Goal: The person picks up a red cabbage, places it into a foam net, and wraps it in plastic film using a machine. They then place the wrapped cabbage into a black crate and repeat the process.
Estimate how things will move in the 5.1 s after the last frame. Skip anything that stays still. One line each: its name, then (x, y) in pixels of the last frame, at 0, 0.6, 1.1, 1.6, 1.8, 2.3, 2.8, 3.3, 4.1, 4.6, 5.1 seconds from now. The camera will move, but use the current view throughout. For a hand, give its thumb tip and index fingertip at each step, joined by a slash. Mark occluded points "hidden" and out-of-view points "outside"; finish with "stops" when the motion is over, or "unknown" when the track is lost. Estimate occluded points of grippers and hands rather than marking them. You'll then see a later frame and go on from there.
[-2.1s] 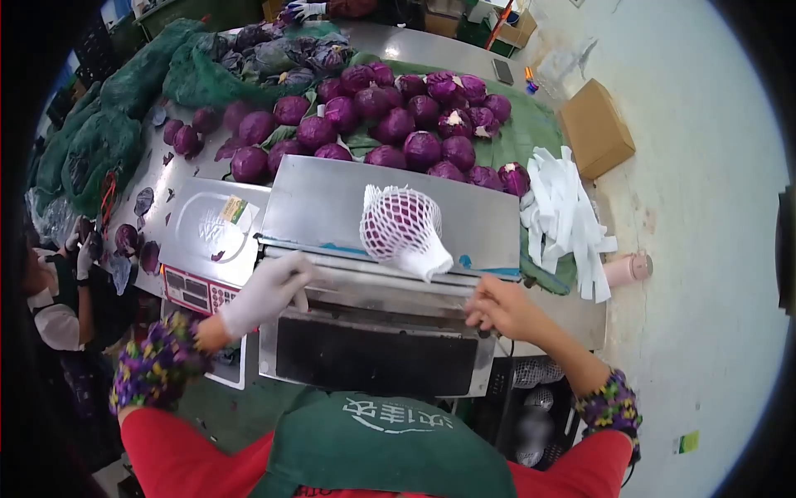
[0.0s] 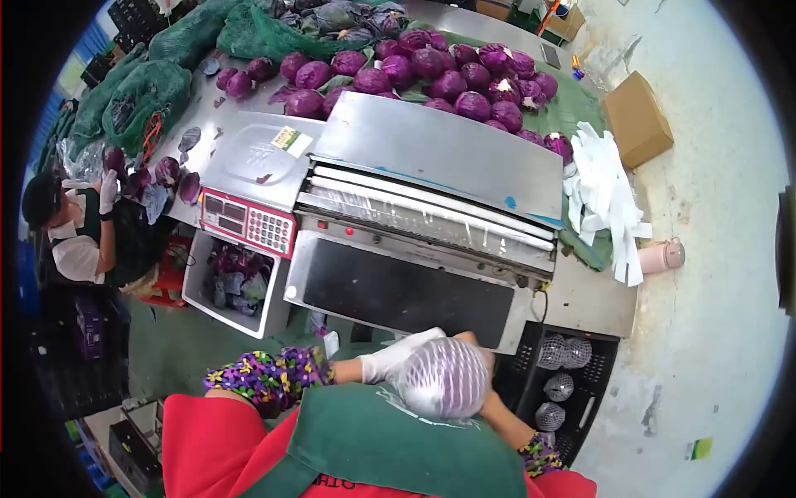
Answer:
red cabbage in foam net: (443, 377) (380, 414) (557, 439) (559, 379) (550, 378) stops
red cabbage: (303, 105) (303, 105) (303, 105) (303, 105) (303, 105) (312, 103) (268, 127) (274, 132) (269, 135) (269, 135) (251, 182)
white foam net: hidden hidden hidden hidden hidden hidden (593, 201) (611, 186) (417, 206) (280, 140) (246, 196)
clear plastic film: (443, 377) (379, 404) (535, 428) (548, 378) hidden hidden hidden hidden hidden hidden hidden
left hand: (438, 339)/(439, 352) (402, 374)/(420, 363) (554, 425)/(552, 411) (494, 363)/(495, 354) (377, 251)/(380, 230) (318, 110)/(312, 82) (277, 137)/(280, 96) (284, 129)/(275, 109) (302, 176)/(305, 180) (254, 156)/(274, 153) (213, 169)/(237, 158)
right hand: (449, 350)/(453, 346) (392, 359)/(381, 354) (553, 437)/(541, 417) (548, 377)/(550, 372) (555, 391)/(558, 391) (604, 330)/(611, 327) (586, 215)/(585, 208) (627, 191)/(630, 187) (360, 164)/(357, 176) (274, 107)/(295, 103) (254, 155)/(263, 157)

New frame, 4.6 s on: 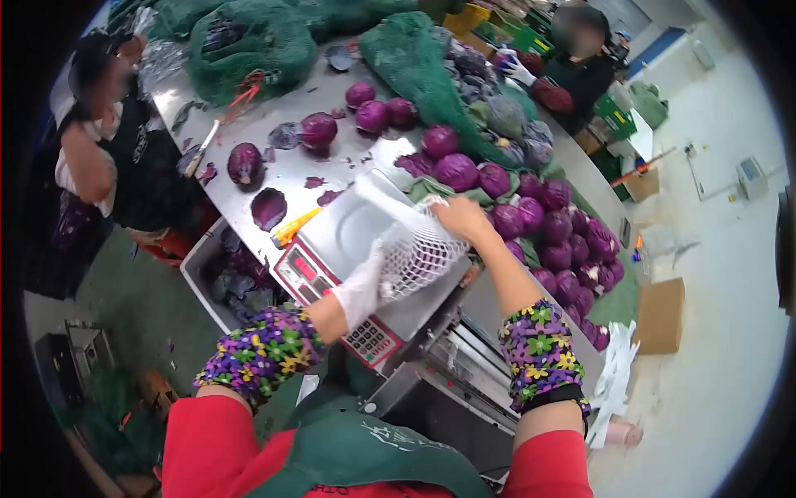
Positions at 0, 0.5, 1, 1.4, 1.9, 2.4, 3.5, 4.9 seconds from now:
red cabbage: (425, 249) (421, 340) (492, 468) (564, 403) (562, 364) (562, 364) (491, 454) outside
white foam net: (413, 243) (405, 347) (487, 472) (560, 407) (561, 366) (561, 366) (490, 454) outside
clear plastic film: hidden hidden hidden hidden (535, 402) (549, 409) (497, 442) outside
left hand: (382, 247)/(402, 255) (375, 293)/(417, 305) (491, 434)/(505, 431) (584, 401)/(589, 388) (526, 347)/(543, 331) (513, 379)/(512, 382) (492, 454)/(486, 453) (503, 472)/(493, 487)
right hand: (431, 210)/(445, 211) (464, 346)/(464, 343) (525, 441)/(506, 440) (593, 389)/(589, 367) (584, 386)/(592, 372) (569, 429)/(569, 428) (511, 463)/(486, 463) outside/(508, 494)

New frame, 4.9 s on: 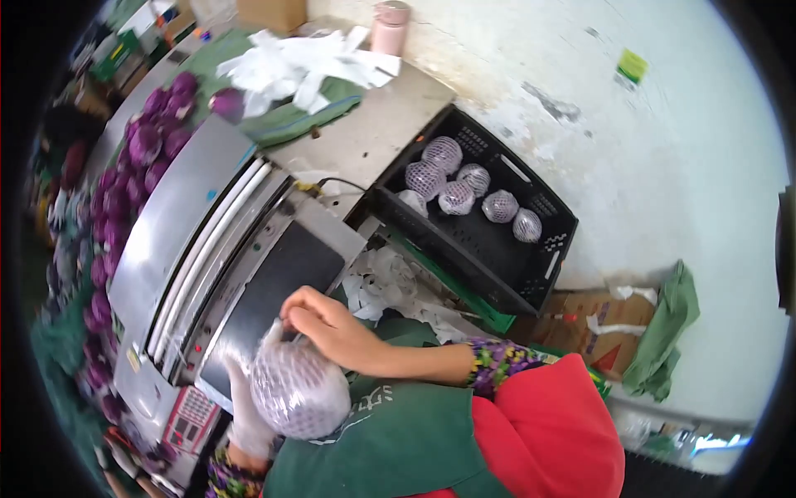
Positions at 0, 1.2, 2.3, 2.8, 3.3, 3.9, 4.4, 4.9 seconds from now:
red cabbage: (300, 387) (451, 193) hidden hidden hidden hidden hidden hidden
red cabbage: (146, 143) (146, 143) (120, 368) (125, 389) (125, 389) (125, 389) (154, 433) (200, 352)
white foam net: (300, 387) (451, 194) hidden hidden hidden hidden hidden hidden
white foam net: hidden hidden (234, 56) (180, 300) (181, 391) (132, 379) (160, 434) (208, 359)
clear plastic film: (300, 387) (449, 193) hidden hidden hidden hidden hidden hidden
left hand: (234, 342)/(289, 327) (138, 233)/(114, 217) (131, 365)/(101, 352) (141, 311)/(128, 301) (132, 406)/(129, 410) (146, 404)/(145, 385) (141, 446)/(137, 418) (180, 372)/(186, 341)
right hand: (288, 325)/(282, 323) (448, 181)/(452, 169) (207, 26)/(193, 27) (143, 314)/(155, 307) (136, 377)/(139, 377) (106, 368)/(102, 351) (126, 400)/(140, 396) (189, 329)/(178, 312)

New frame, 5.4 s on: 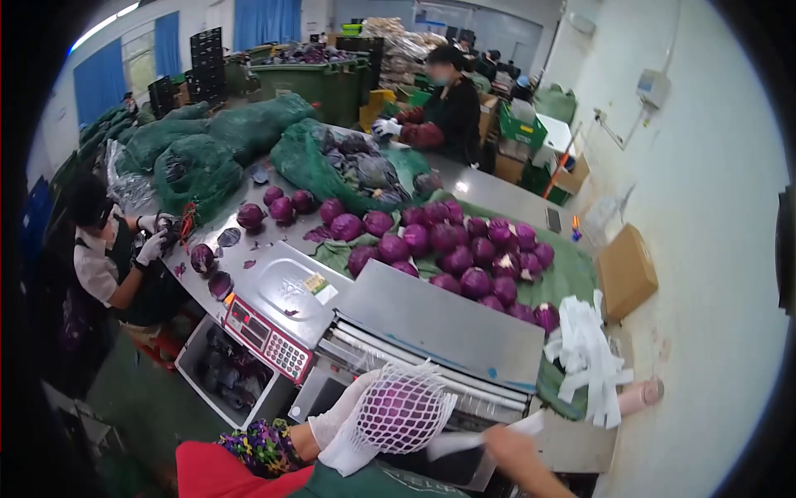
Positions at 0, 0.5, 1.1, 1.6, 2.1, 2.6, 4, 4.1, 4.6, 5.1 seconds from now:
red cabbage: (400, 411) (468, 327) (464, 340) (464, 340) (463, 338) (419, 442) outside outside outside outside
white foam net: (393, 415) (463, 330) (462, 344) (462, 344) (464, 335) (420, 442) outside outside outside outside
white foam net: (485, 437) (567, 389) (623, 343) stops
clear plastic film: hidden hidden (420, 380) (445, 380) (454, 349) (408, 416) outside (397, 497) outside outside
left hand: (390, 370)/(414, 379) (459, 299)/(452, 310) (365, 334)/(388, 320) (375, 340)/(379, 345) (455, 342)/(458, 316) (417, 416)/(424, 443) (428, 459)/(442, 480) (423, 456)/(436, 480) outside (483, 492)/(482, 486)
right hand: (500, 436)/(498, 429) (483, 320)/(475, 313) (517, 396)/(512, 371) (523, 395)/(524, 395) (470, 371)/(477, 333) (445, 448)/(428, 451) (431, 481)/(422, 477) outside/(452, 485) outside outside

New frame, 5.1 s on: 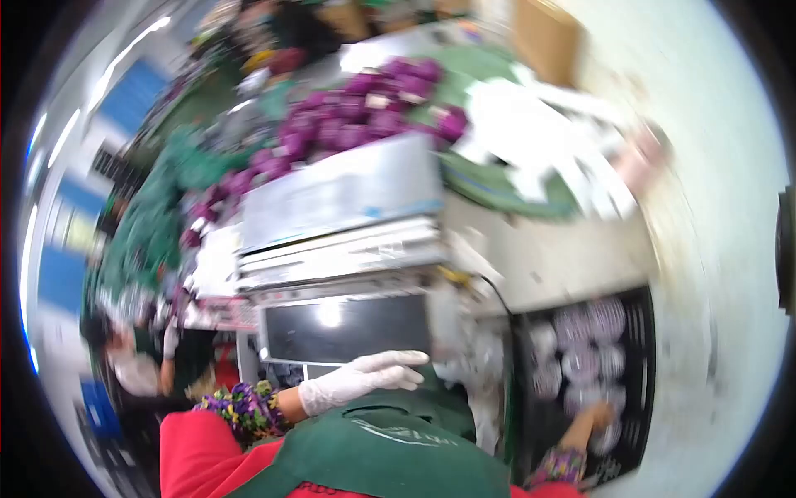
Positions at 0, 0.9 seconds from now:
left hand: (402, 368)/(419, 357) (306, 158)/(301, 128)
right hand: (605, 395)/(606, 405) (592, 336)/(609, 328)

